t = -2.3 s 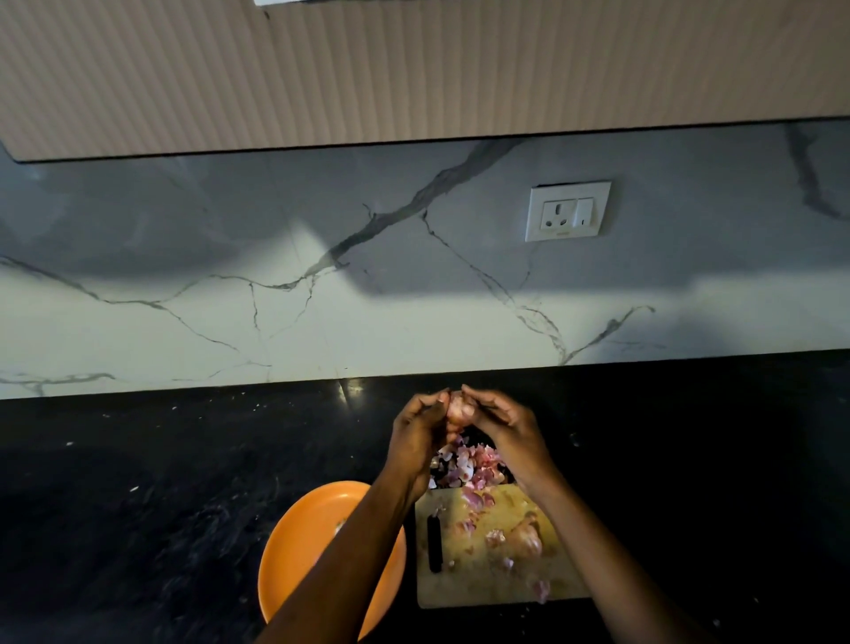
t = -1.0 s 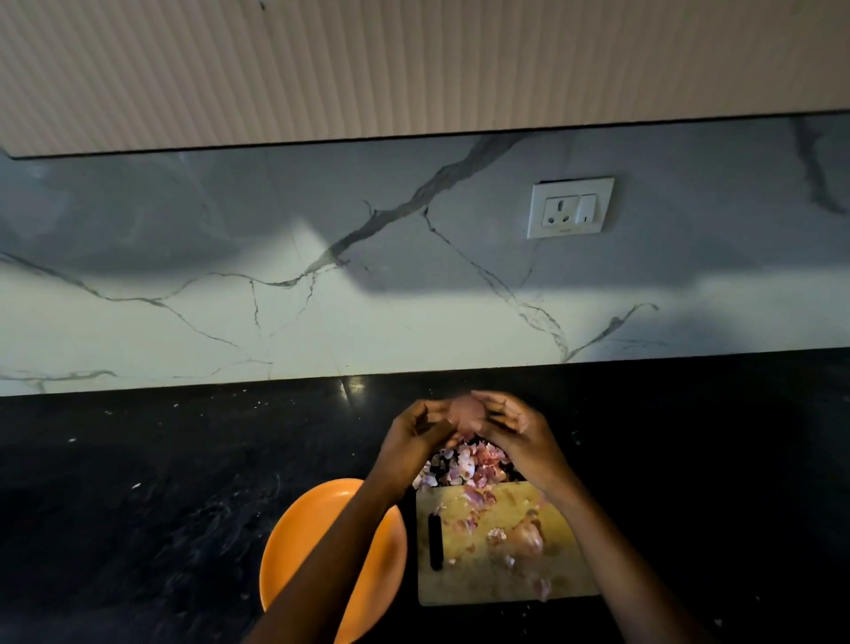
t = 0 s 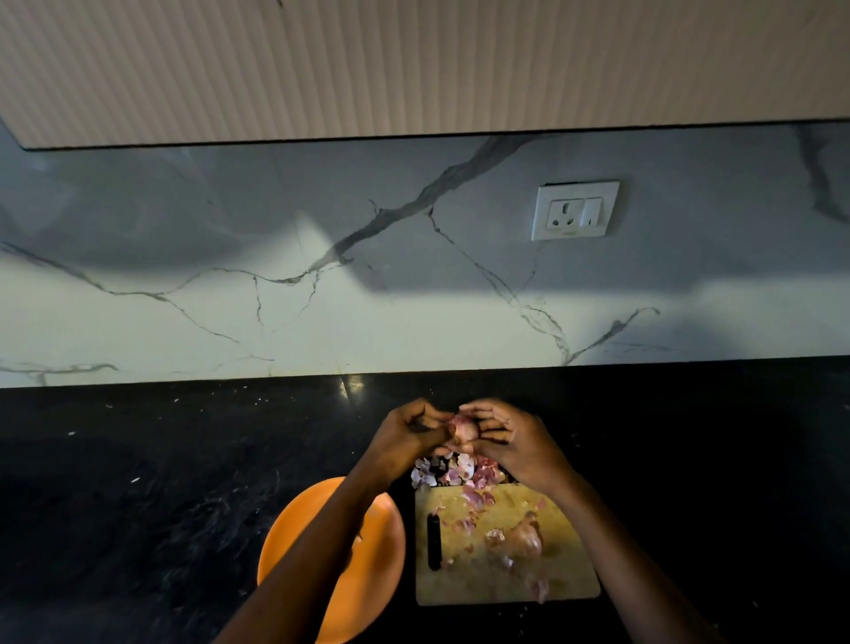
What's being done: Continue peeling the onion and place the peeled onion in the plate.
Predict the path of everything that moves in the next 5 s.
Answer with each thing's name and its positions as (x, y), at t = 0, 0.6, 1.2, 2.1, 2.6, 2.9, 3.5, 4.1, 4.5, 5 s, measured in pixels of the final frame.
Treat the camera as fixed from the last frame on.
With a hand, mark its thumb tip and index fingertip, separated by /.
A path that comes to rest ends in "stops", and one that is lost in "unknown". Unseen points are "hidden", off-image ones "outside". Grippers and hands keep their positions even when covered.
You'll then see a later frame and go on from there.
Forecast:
small red onion: (462, 430) (461, 434) (463, 432) (466, 432) (469, 435) (465, 427) (469, 430) (444, 427) (446, 424) (452, 432)
left hand: (447, 431)/(445, 426) (452, 425)/(448, 423) (440, 421)/(447, 421) (439, 424)/(446, 421) (450, 429)/(456, 422) (450, 428)/(453, 417) (455, 428)/(463, 415) (430, 419)/(442, 415) (456, 438)/(450, 415) (459, 450)/(450, 422)
right hand: (462, 451)/(461, 411) (457, 453)/(454, 410) (455, 448)/(456, 404) (463, 449)/(469, 412) (459, 457)/(465, 423) (463, 443)/(470, 414) (481, 413)/(478, 410) (478, 417)/(474, 403) (459, 421)/(452, 403) (474, 413)/(466, 411)

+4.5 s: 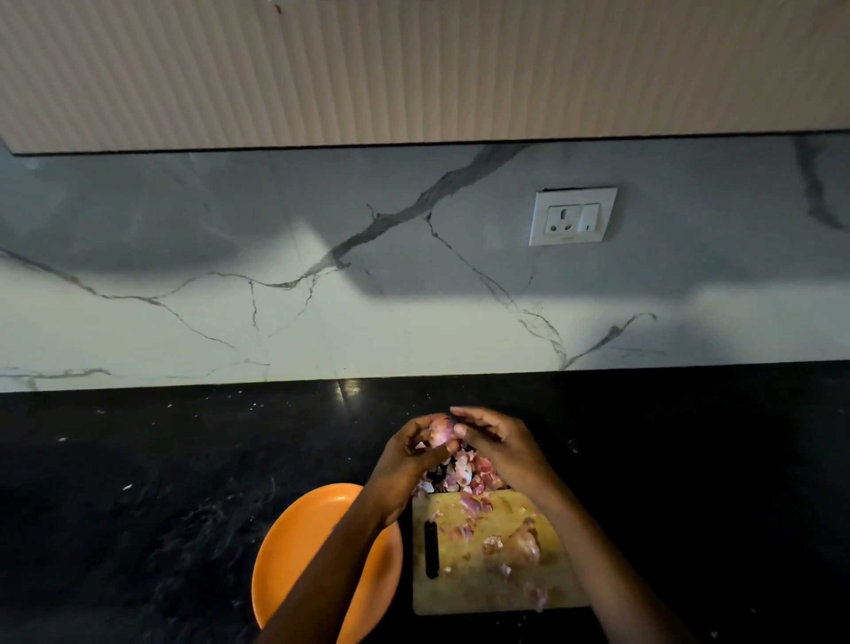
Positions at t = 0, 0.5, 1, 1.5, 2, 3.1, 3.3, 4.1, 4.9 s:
small red onion: (444, 432) (450, 439) (454, 445) (456, 435) (459, 434) (452, 434) (452, 432) (460, 418) (458, 421)
left hand: (454, 446)/(448, 422) (457, 458)/(448, 428) (455, 468)/(448, 434) (443, 431)/(459, 424) (446, 427)/(460, 421) (457, 442)/(453, 421) (453, 434)/(457, 421) (451, 424)/(451, 411) (452, 419)/(454, 414)
right hand: (457, 429)/(450, 410) (472, 420)/(464, 418) (467, 430)/(461, 427) (466, 444)/(463, 422) (476, 415)/(472, 416) (463, 422)/(461, 422) (469, 409)/(462, 419) (473, 410)/(458, 412) (473, 411)/(457, 400)

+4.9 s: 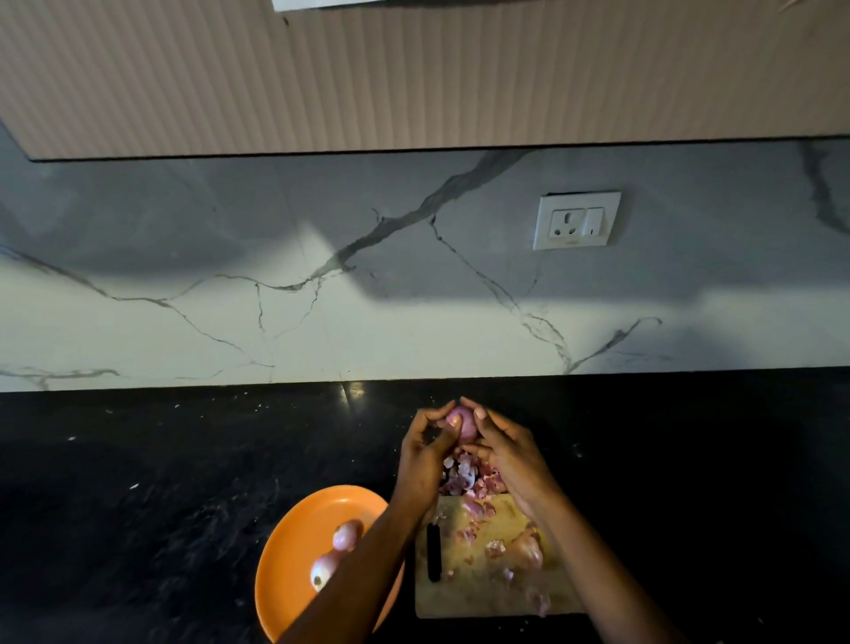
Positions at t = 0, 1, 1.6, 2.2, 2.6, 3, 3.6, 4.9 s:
right hand: (476, 413)/(460, 402) (477, 408)/(464, 396) (475, 408)/(463, 395) (482, 407)/(468, 397) (489, 411)/(476, 399) (483, 410)/(470, 399) (486, 408)/(467, 403) (472, 424)/(469, 417)

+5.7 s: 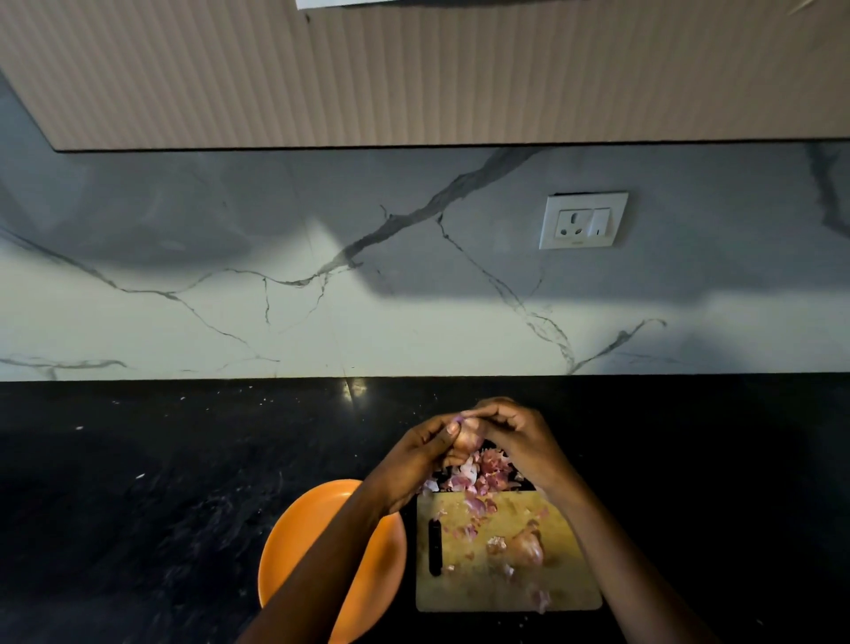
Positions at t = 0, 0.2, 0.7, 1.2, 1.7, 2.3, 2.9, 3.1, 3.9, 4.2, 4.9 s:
small red onion: (466, 433) (466, 432) (457, 422) (457, 429) (456, 422) (453, 421) (453, 413) (453, 413) (458, 418) stops
left hand: (455, 424)/(474, 418) (458, 425)/(473, 416) (464, 435)/(447, 414) (473, 451)/(450, 418) (461, 436)/(456, 413) (466, 440)/(452, 411) (453, 432)/(446, 396) (457, 439)/(443, 400) (453, 434)/(443, 416) (437, 437)/(440, 423) (440, 436)/(441, 420)
right hand: (468, 425)/(462, 416) (471, 423)/(468, 419) (493, 400)/(478, 406) (469, 422)/(465, 418) (475, 408)/(467, 406) (470, 413)/(466, 410) (497, 402)/(480, 414) (473, 413)/(460, 406) (466, 421)/(460, 397) stops

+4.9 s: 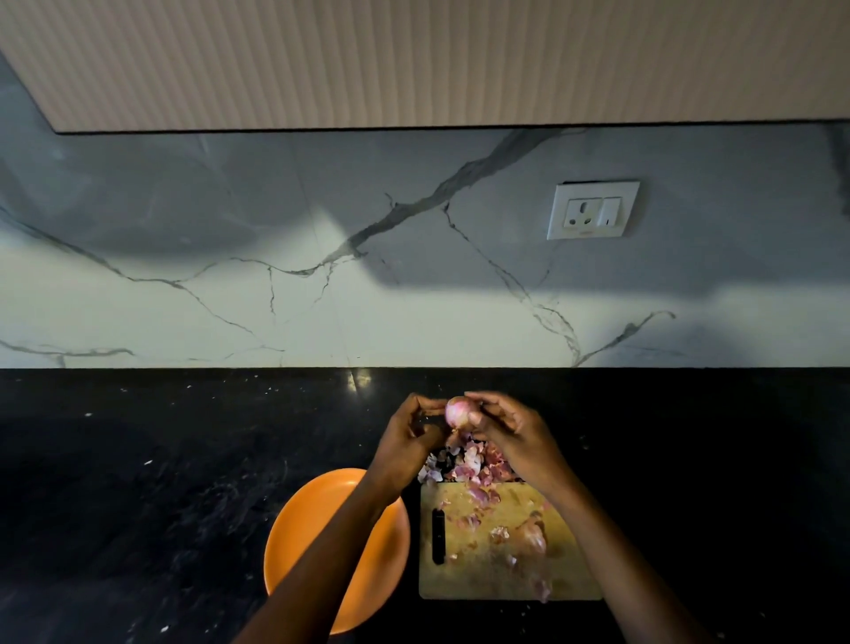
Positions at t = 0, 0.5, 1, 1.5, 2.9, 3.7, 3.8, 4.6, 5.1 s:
small red onion: (462, 413) (466, 408) (470, 407) (472, 405) (489, 412) (484, 425) (483, 425) (480, 413) (475, 411)
left hand: (444, 426)/(446, 411) (454, 421)/(452, 400) (448, 419)/(434, 407) (455, 414)/(444, 401) (450, 412)/(457, 406) (468, 422)/(466, 415) (467, 422)/(463, 422) (462, 412)/(465, 411) (437, 409)/(442, 409)
right hand: (469, 415)/(464, 393) (468, 415)/(472, 393) (477, 414)/(479, 394) (483, 410)/(481, 394) (500, 403)/(488, 400) (487, 403)/(473, 411) (485, 403)/(472, 413) (484, 397)/(472, 396) (483, 400)/(470, 397)

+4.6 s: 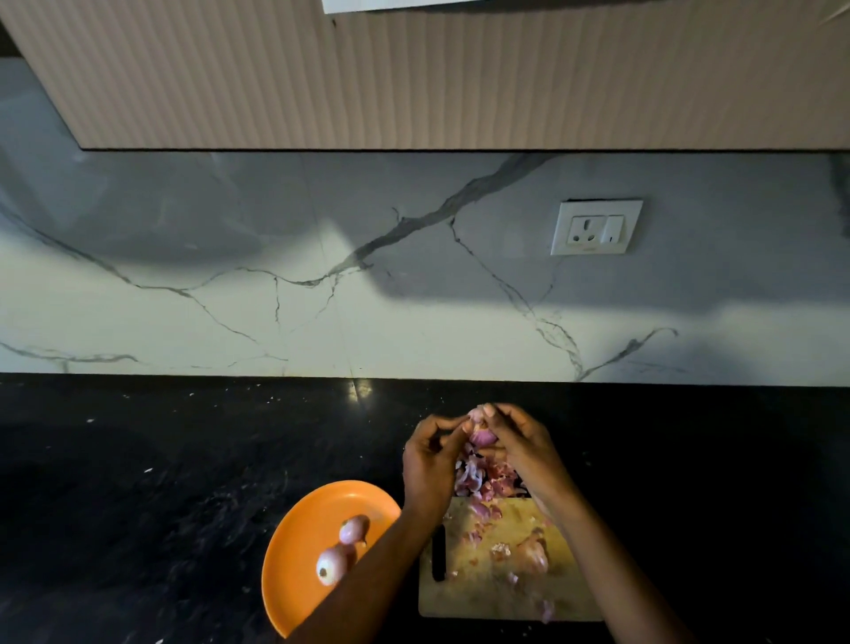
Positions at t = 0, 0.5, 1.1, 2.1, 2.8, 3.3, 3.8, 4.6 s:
left hand: (465, 426)/(468, 425) (440, 422)/(445, 423) (462, 417)/(467, 416) (432, 472)/(445, 454) (479, 434)/(474, 421) (477, 426)/(475, 417) (473, 432)/(446, 420) (464, 419)/(463, 428)
right hand: (487, 411)/(475, 410) (486, 414)/(473, 411) (502, 423)/(484, 411) (502, 422)/(498, 410) (488, 421)/(490, 414) (487, 417)/(490, 411) (480, 423)/(490, 416) (493, 421)/(486, 410)

